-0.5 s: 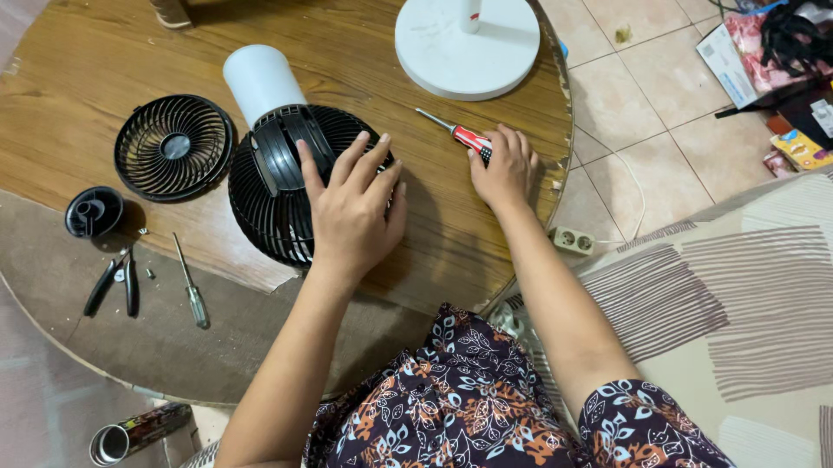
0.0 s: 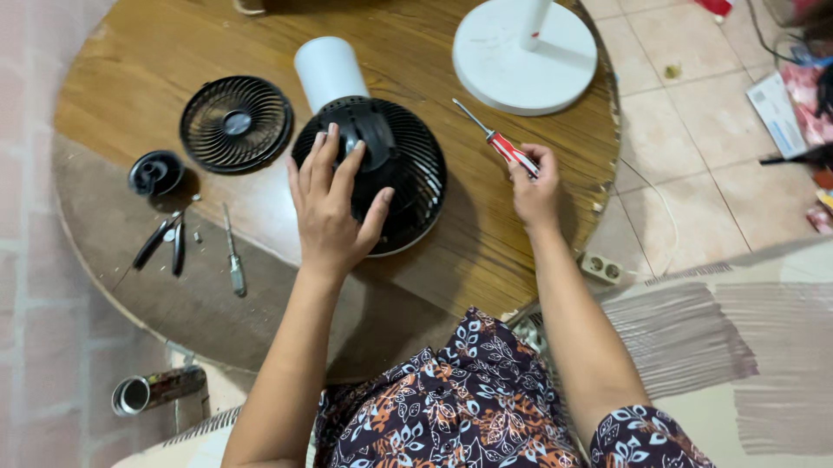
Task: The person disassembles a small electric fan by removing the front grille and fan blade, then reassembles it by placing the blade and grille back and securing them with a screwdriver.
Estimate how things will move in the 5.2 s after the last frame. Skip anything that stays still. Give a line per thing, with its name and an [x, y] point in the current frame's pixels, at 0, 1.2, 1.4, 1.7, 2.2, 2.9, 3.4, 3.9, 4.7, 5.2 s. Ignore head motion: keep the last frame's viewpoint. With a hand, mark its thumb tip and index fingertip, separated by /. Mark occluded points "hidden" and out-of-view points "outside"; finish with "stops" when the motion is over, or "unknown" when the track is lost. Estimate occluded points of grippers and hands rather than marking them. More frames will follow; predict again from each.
red, white and black handled screwdriver: [504, 147] [412, 202] [408, 207] [387, 219] [352, 222] [349, 236] [368, 225] [366, 227] [369, 205] [373, 212]
left hand: [388, 192]/[360, 144] [344, 197]/[334, 155] [343, 196]/[335, 156] [342, 197]/[334, 156] [349, 195]/[335, 154] [350, 197]/[336, 156] [352, 197]/[338, 157] [349, 205]/[338, 173] [382, 225]/[367, 185] [383, 231]/[361, 165]
right hand: [513, 157]/[522, 145] [410, 188]/[417, 177] [401, 195]/[411, 182] [374, 216]/[386, 197] [340, 252]/[341, 202] [363, 235]/[342, 216] [366, 209]/[369, 193] [352, 221]/[365, 198] [351, 216]/[358, 176] [379, 210]/[361, 195]

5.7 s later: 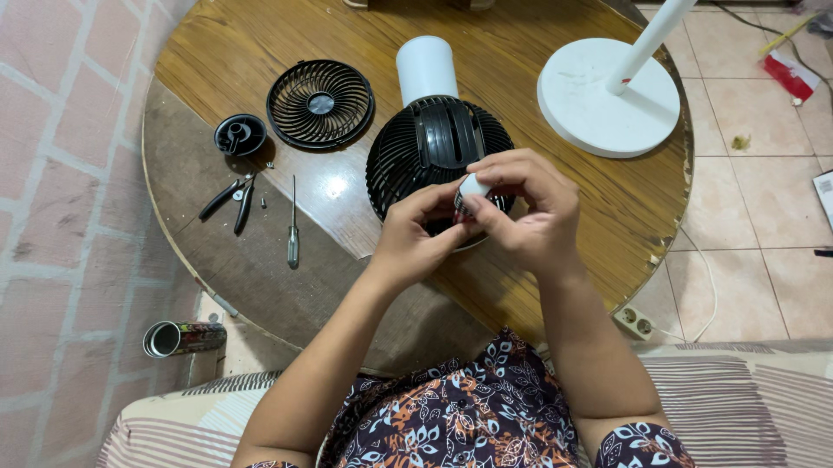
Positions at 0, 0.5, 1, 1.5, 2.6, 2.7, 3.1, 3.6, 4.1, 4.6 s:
red, white and black handled screwdriver: [467, 200] [470, 205] [473, 207] [474, 207] [470, 203] [471, 203] [484, 202] [478, 199] stops
left hand: [470, 224]/[469, 185] [464, 226]/[464, 190] [468, 229]/[466, 206] [471, 229]/[470, 179] [462, 224]/[463, 183] [465, 227]/[464, 179] [463, 223]/[458, 165] [468, 229]/[462, 168] stops
right hand: [472, 197]/[483, 180] [459, 216]/[482, 179] [473, 217]/[478, 166] [475, 216]/[463, 170] [447, 213]/[478, 179] [453, 211]/[467, 180] [468, 216]/[472, 154] [474, 208]/[483, 157] [457, 219]/[471, 170] [473, 214]/[468, 159]

